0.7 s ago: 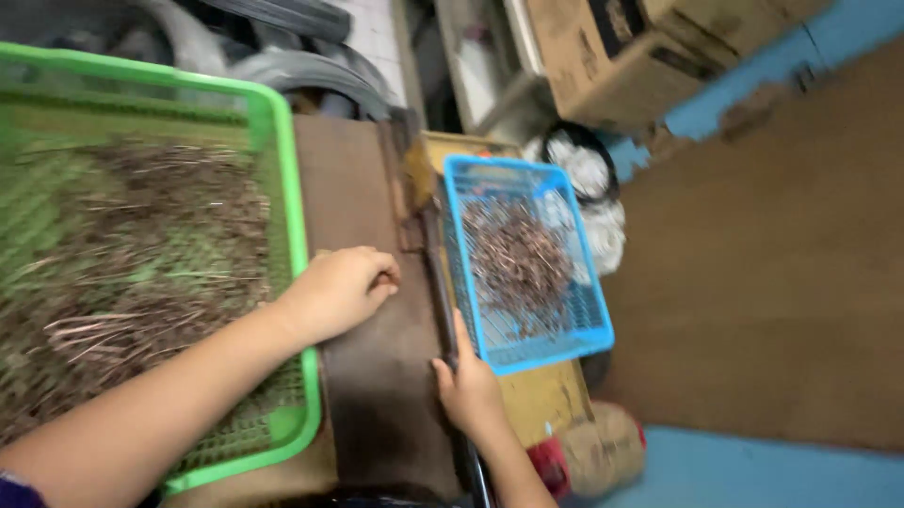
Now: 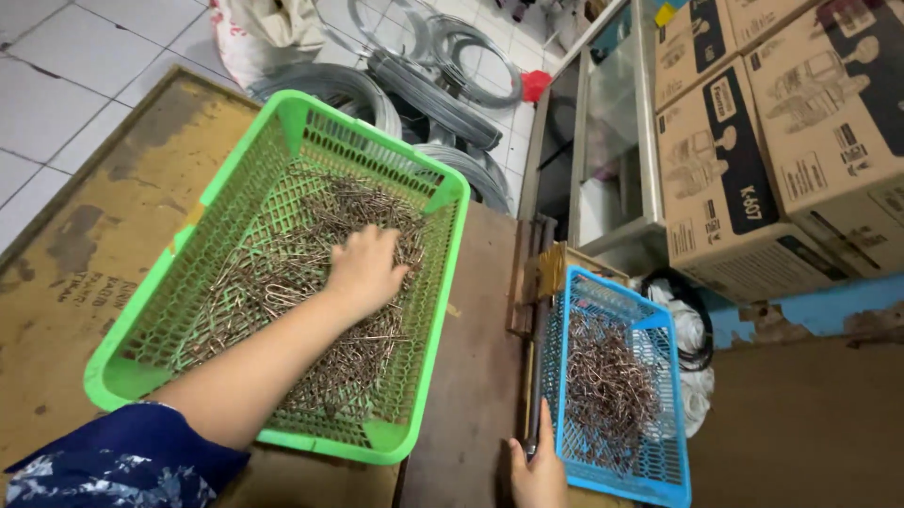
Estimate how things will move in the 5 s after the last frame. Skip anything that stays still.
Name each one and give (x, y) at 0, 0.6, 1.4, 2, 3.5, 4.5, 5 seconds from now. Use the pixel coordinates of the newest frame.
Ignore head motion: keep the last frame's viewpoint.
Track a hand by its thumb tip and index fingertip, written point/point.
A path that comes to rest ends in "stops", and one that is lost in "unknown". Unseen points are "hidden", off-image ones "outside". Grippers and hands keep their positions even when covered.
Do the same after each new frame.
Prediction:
long metal cutter lever: (531, 402) (534, 405) (531, 401) (533, 400) (533, 403) (564, 400) (596, 389)
bent copper wire piece: hidden hidden hidden (390, 239) (405, 254) (493, 294) (514, 289)
left hand: (412, 272)/(400, 237) (392, 358)/(380, 296) (370, 338)/(374, 309) (403, 258)/(402, 242) (395, 273)/(397, 248) (461, 299)/(464, 298) (496, 293)/(498, 292)
right hand: (515, 442)/(548, 401) (513, 445)/(545, 403) (511, 445)/(545, 402) (512, 444)/(543, 402) (511, 445)/(543, 402) (549, 451)/(572, 394) (585, 443)/(597, 386)

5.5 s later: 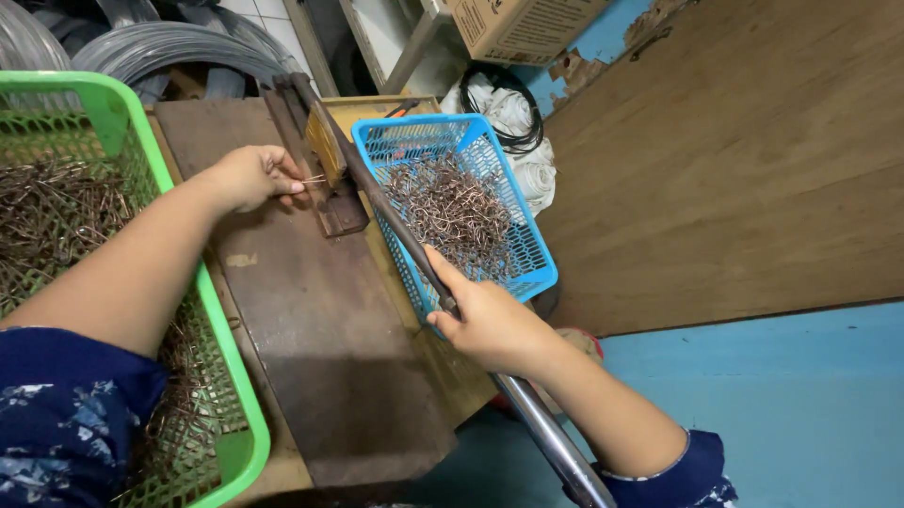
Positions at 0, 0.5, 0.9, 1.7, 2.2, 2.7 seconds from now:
long metal cutter lever: (420, 257) (402, 297) (399, 298) (401, 303) (397, 305) (397, 310)
bent copper wire piece: (318, 181) (335, 174) (331, 176) (331, 176) hidden hidden
left hand: (309, 191)/(308, 179) (323, 189)/(316, 178) (299, 186)/(283, 150) (448, 271)/(446, 228) stops
right hand: (434, 323)/(426, 252) (407, 347)/(407, 283) (402, 343)/(404, 279) (388, 340)/(413, 303) (391, 334)/(409, 306) (402, 340)/(406, 307)

